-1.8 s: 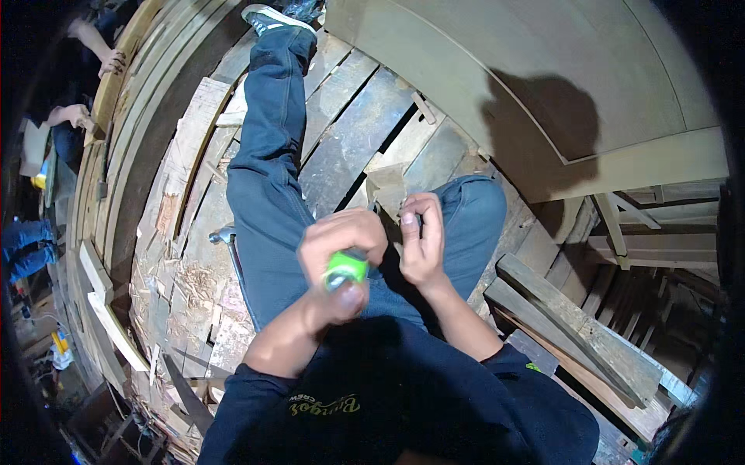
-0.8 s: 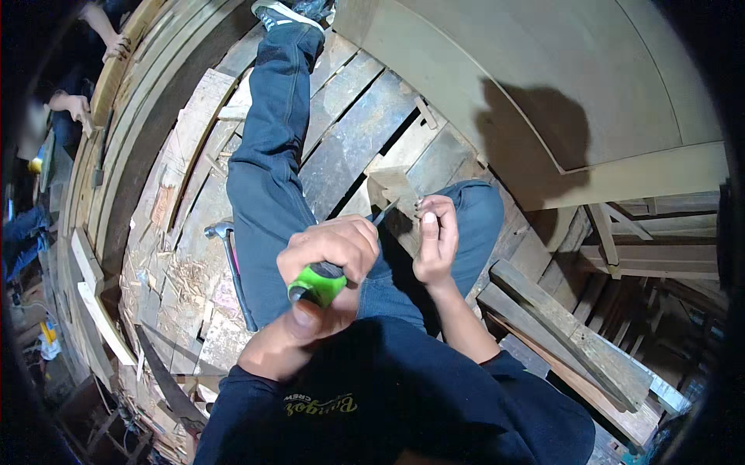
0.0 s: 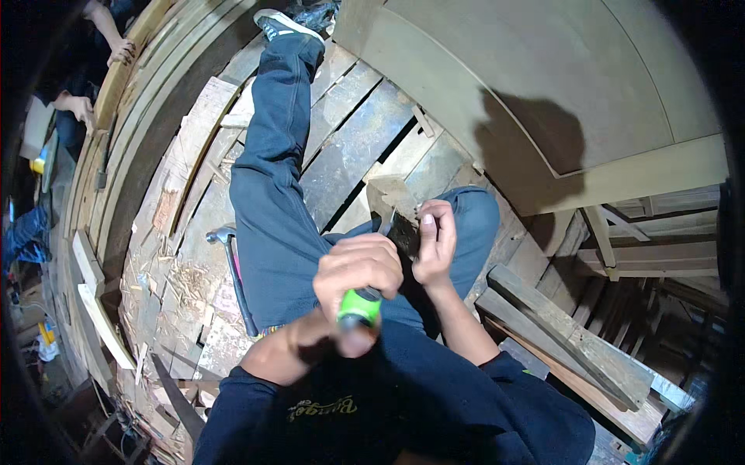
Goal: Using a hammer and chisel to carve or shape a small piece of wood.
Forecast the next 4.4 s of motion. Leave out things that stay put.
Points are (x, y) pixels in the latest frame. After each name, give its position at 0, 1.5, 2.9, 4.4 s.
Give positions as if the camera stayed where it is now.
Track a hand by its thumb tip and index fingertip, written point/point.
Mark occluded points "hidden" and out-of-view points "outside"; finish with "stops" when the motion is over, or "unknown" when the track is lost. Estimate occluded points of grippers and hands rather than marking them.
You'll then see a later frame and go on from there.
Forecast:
green-handled chisel: (365, 287) (369, 298) (326, 240) (356, 185)
small notched wood piece: (396, 209) (395, 204) (410, 203) (512, 142)
left hand: (354, 344)/(380, 286) (390, 390)/(383, 328) (361, 233)/(347, 233) (394, 176)/(383, 168)
right hand: (428, 215)/(422, 218) (418, 222)/(418, 222) (430, 216)/(448, 200) (570, 106)/(597, 95)

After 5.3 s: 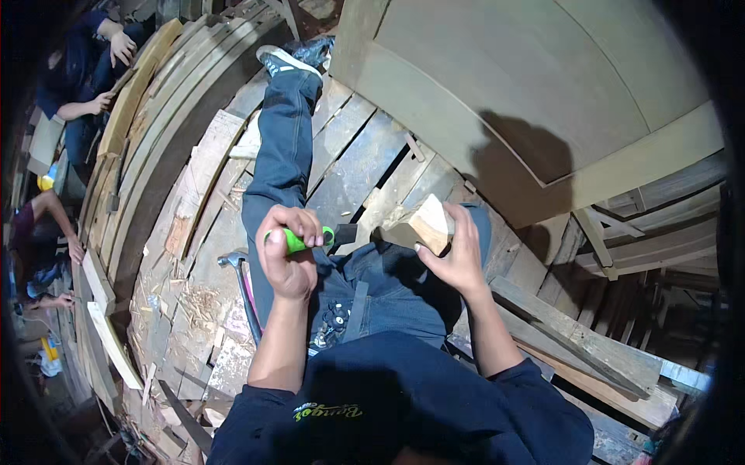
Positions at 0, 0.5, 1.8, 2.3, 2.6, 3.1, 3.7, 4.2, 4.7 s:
green-handled chisel: (307, 238) (337, 226) (341, 224) (338, 225) (344, 225) (332, 226) (346, 222) (327, 223) (309, 221)
small notched wood piece: (417, 227) (407, 233) (397, 231) (407, 235) (412, 233) (407, 234) (404, 233) (407, 232) (407, 226)
left hand: (270, 229)/(298, 230) (315, 211)/(340, 224) (324, 207)/(351, 220) (330, 214)/(354, 221) (332, 208)/(354, 221) (315, 214)/(343, 221) (346, 205)/(361, 216) (317, 208)/(344, 219) (275, 205)/(302, 213)
right hand: (422, 248)/(448, 205) (414, 241)/(432, 220) (413, 246)/(431, 226) (414, 245)/(430, 225) (416, 248)/(432, 228) (416, 245)/(433, 225) (410, 234)/(428, 218) (419, 232)/(437, 217) (423, 212)/(438, 198)

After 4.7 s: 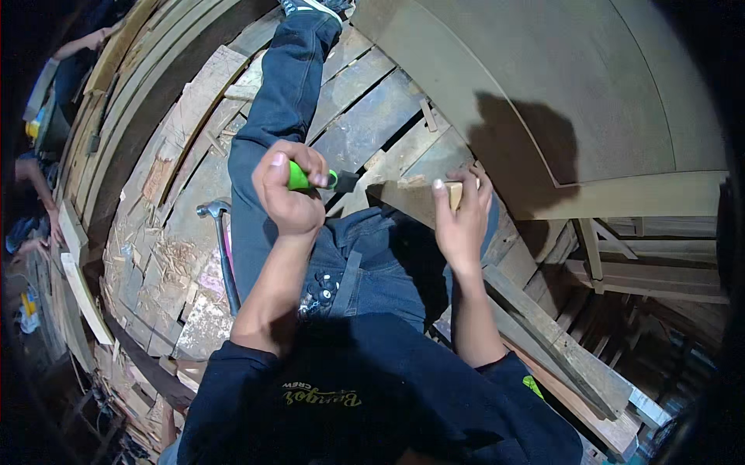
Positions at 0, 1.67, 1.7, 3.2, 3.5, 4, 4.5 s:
green-handled chisel: (312, 178) (345, 147) (341, 147) (355, 145) (335, 146) (332, 139) (333, 133)
left hand: (273, 154)/(304, 167) (351, 114)/(345, 140) (353, 112)/(347, 139) (387, 131)/(379, 144) (344, 113)/(340, 133) (341, 105)/(339, 126) (344, 97)/(341, 121)
right hand: (438, 187)/(456, 175) (438, 204)/(447, 195) (438, 204)/(447, 195) (443, 197)/(449, 190) (442, 202)/(449, 195) (441, 205)/(449, 197) (444, 199)/(451, 192)

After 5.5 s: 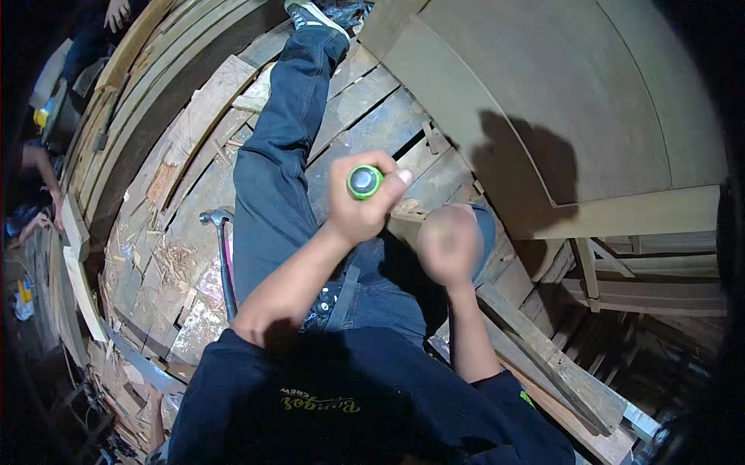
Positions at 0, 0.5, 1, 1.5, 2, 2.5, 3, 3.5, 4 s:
green-handled chisel: (365, 184) (334, 190) (339, 220) (359, 225) (362, 212) (356, 204) (342, 199) (337, 203) (331, 194)
left hand: (397, 170)/(385, 192) (317, 153)/(329, 164) (304, 214)/(339, 201) (373, 227)/(379, 230) (364, 194)/(376, 213) (340, 180)/(363, 201) (297, 176)/(338, 196) (288, 185)/(338, 205) (300, 178)/(337, 196)
right hand: (426, 230)/(436, 220) (419, 236)/(430, 227) (418, 237)/(429, 227) (416, 241)/(427, 229) stops

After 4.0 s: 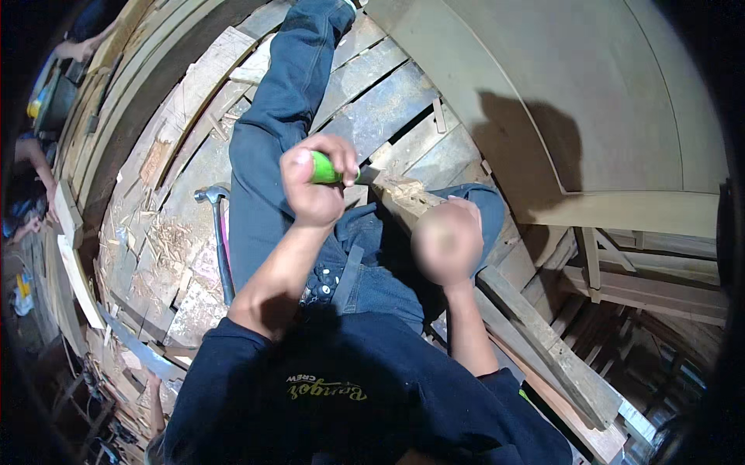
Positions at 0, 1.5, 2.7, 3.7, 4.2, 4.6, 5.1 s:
green-handled chisel: (335, 171) (334, 179) (323, 167) (278, 160) (142, 244) (152, 263) (123, 345)
small notched wood piece: (409, 203) (405, 206) (406, 205) (430, 199) (426, 170) (427, 184) (421, 194)
left hand: (301, 152)/(342, 172) (293, 160)/(343, 179) (288, 147)/(335, 162) (198, 156)/(266, 154) (68, 298)/(108, 255) (72, 301)/(124, 267) (69, 392)/(94, 352)
right hand: (425, 227)/(436, 216) (424, 222)/(435, 211) (430, 221)/(440, 211) (462, 181)/(467, 176) (455, 134)/(460, 131) (451, 159)/(459, 152) (432, 176)/(438, 163)

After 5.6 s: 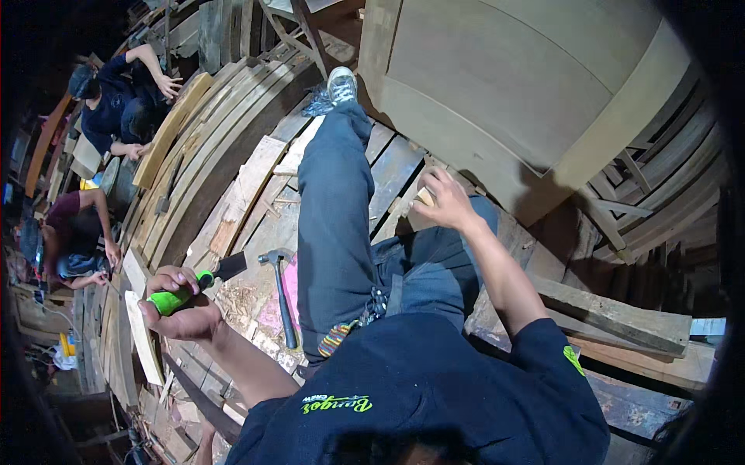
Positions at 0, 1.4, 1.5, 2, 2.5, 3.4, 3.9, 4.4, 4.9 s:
green-handled chisel: (192, 287) (316, 129) (325, 133) (329, 136) (324, 117) (350, 124) (370, 138) (349, 130) (369, 140)
small notched wood piece: (420, 210) (396, 146) (399, 154) (399, 156) (396, 151) (400, 186) stops
left hand: (138, 302)/(172, 284) (286, 115)/(312, 126) (298, 120)/(323, 134) (297, 117)/(323, 132) (284, 99)/(316, 113) (332, 110)/(353, 136) (361, 121)/(373, 145) (337, 114)/(357, 134) (364, 123)/(375, 147)
right hand: (416, 204)/(425, 184) (406, 162)/(401, 135) (409, 169)/(402, 144) (411, 158)/(407, 145) (398, 146)/(403, 142) (403, 204)/(406, 188) (407, 211)/(413, 196) stops

